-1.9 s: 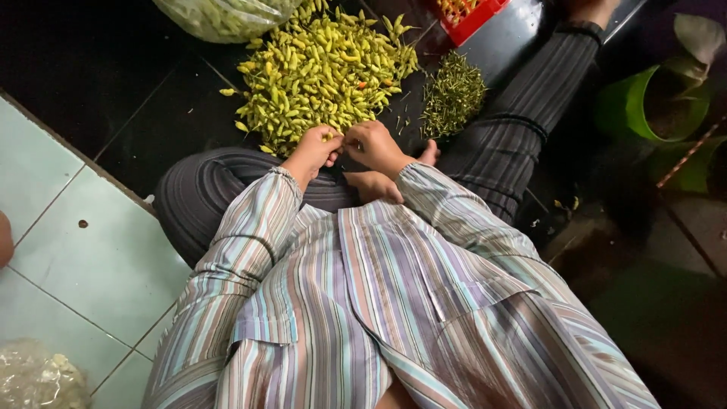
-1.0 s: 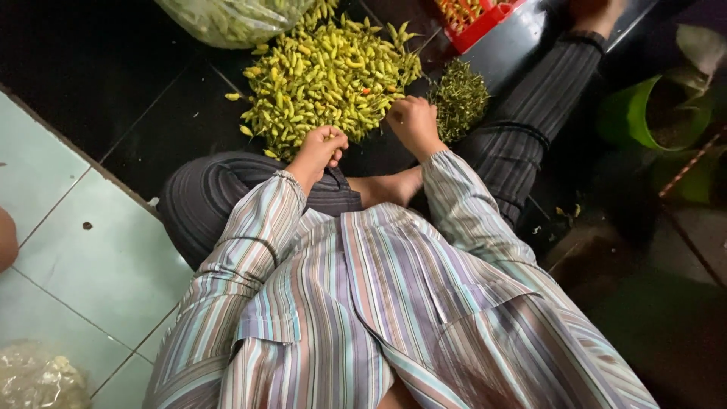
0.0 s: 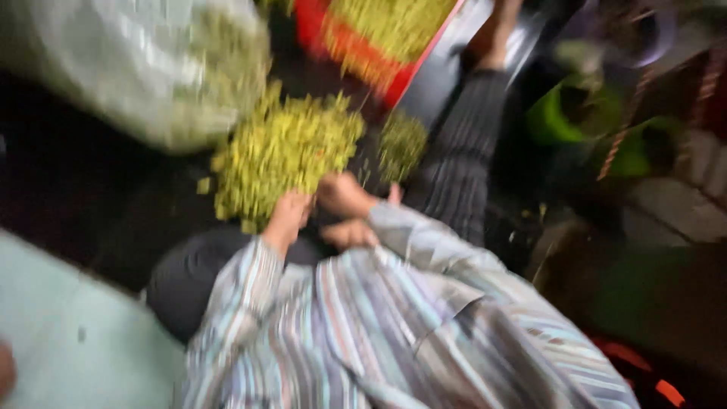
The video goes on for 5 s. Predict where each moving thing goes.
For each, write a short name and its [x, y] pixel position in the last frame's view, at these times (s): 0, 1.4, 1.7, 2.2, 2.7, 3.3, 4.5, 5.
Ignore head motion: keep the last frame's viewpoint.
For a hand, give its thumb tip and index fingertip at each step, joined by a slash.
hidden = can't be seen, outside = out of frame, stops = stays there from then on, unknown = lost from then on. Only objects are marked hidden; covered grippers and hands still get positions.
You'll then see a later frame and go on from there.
left hand: [308, 192]/[306, 203] [320, 206]/[319, 201] [323, 206]/[320, 207] [316, 200]/[314, 200] [313, 196]/[316, 200] [320, 194]/[322, 189] [298, 184]/[303, 180] [311, 183]/[311, 186]
right hand: [320, 196]/[323, 193] [322, 198]/[324, 198] [319, 199]/[323, 201] [367, 174]/[372, 168] [341, 152]/[340, 152] [329, 186]/[328, 188] [338, 161]/[338, 159] [322, 184]/[321, 183]

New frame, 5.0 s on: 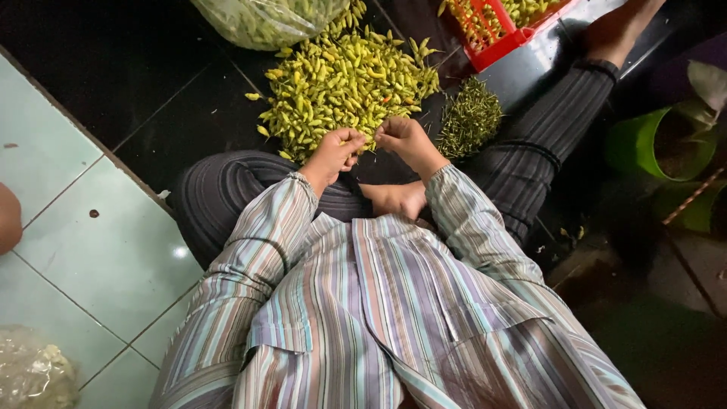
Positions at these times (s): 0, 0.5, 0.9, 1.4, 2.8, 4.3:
left hand: [365, 136]/[363, 139] [357, 130]/[358, 133] [352, 134]/[360, 136] [363, 134]/[360, 141] [315, 111]/[350, 127] [325, 114]/[328, 117]
right hand: [378, 140]/[377, 139] [380, 128]/[382, 126] [390, 127]/[394, 122] [374, 134]/[373, 130] [359, 148]/[356, 138] [382, 108]/[386, 110]

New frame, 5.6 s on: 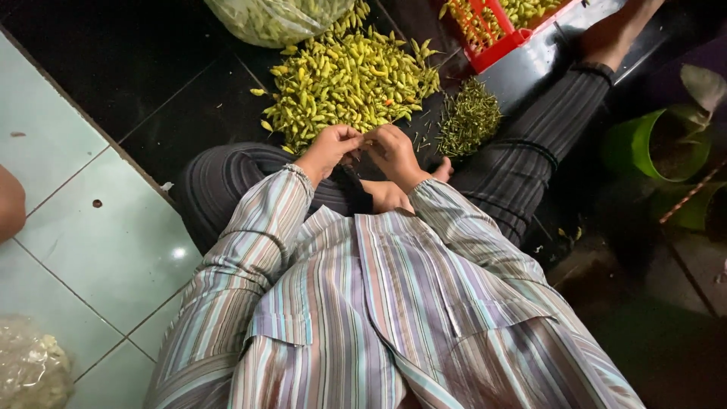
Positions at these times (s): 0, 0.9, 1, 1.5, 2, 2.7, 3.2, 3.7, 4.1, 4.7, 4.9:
left hand: [365, 140]/[362, 140] [361, 146]/[359, 144] [363, 149]/[360, 145] [357, 147]/[356, 146] [349, 127]/[349, 132] [362, 140]/[363, 137] [364, 155]/[361, 153] [357, 136]/[356, 140] [360, 130]/[357, 138] [355, 134]/[351, 138] [348, 128]/[347, 132]
right hand: [365, 144]/[365, 138] [366, 143]/[370, 144] [367, 144]/[370, 145] [407, 145]/[410, 139] [372, 127]/[380, 124] [369, 140]/[368, 139] [390, 138]/[394, 137] [380, 124]/[388, 119] [369, 137]/[373, 135] [365, 140]/[368, 137] [401, 131]/[405, 129]

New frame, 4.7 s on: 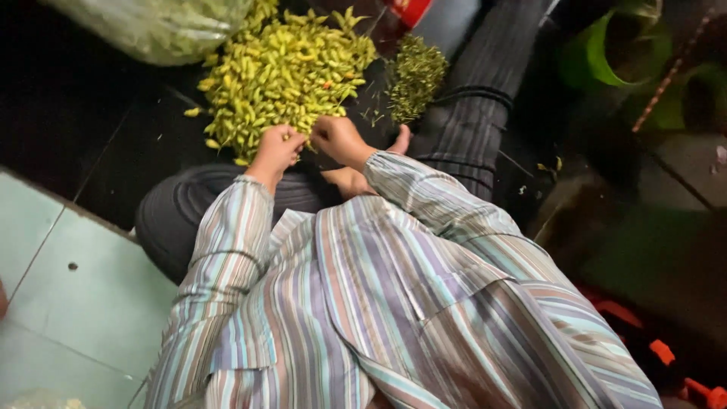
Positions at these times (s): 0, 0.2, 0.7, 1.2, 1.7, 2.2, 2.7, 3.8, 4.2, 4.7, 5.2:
yellow-green chili: hidden hidden [332, 94] [316, 128] [316, 138] hidden hidden hidden hidden hidden hidden
left hand: [303, 136]/[300, 141] [294, 131]/[294, 136] [294, 133]/[296, 135] [317, 134]/[313, 130] [313, 134]/[312, 134] [300, 121]/[306, 136] [294, 119]/[296, 135] [279, 112]/[287, 125] [283, 111]/[291, 126] [285, 116]/[291, 129] [286, 115]/[296, 127]
right hand: [314, 140]/[317, 136] [351, 120]/[354, 117] [332, 98]/[336, 95] [321, 124]/[327, 124] [321, 124]/[326, 123] [321, 120]/[315, 114] [388, 97]/[384, 97] [322, 136]/[324, 129] [322, 140]/[323, 137] [352, 102]/[349, 101] [344, 118]/[345, 112]

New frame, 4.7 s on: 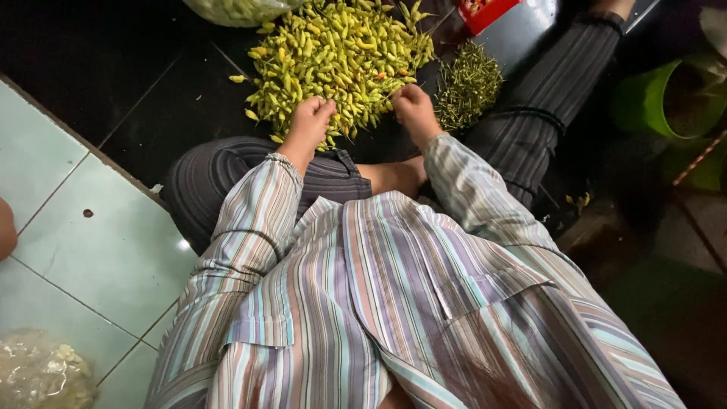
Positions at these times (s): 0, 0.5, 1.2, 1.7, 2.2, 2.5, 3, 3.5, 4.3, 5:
left hand: [330, 100]/[334, 115] [331, 100]/[338, 113] [359, 132]/[359, 126] [360, 141]/[350, 144] [348, 121]/[354, 126] [353, 122]/[353, 124] [356, 119]/[357, 116] [360, 131]/[361, 126] [355, 124]/[356, 124] [358, 122]/[357, 124]
right hand: [396, 98]/[393, 96] [384, 113]/[386, 107] [360, 124]/[363, 126] [365, 136]/[367, 133] [418, 97]/[420, 100] [396, 109]/[402, 106] [388, 105]/[386, 105] [359, 125]/[361, 116] [408, 111]/[418, 92] [367, 130]/[367, 127]

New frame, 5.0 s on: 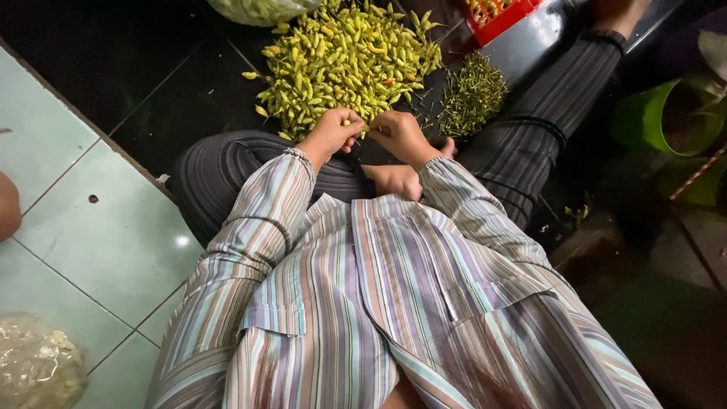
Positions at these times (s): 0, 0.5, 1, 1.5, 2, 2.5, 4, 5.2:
small bunch of green chilies: [346, 123] [346, 126] [345, 136] [346, 122] [348, 124] [355, 131] [344, 132] [356, 139]
green chili: hidden hidden hidden hidden hidden hidden [398, 103] [367, 123]
right hand: [372, 132]/[372, 129] [394, 117]/[398, 116] [392, 115]/[397, 112] [383, 110]/[383, 105] [363, 121]/[367, 115] [363, 125]/[370, 126] [407, 107]/[407, 99] [369, 117]/[373, 120]

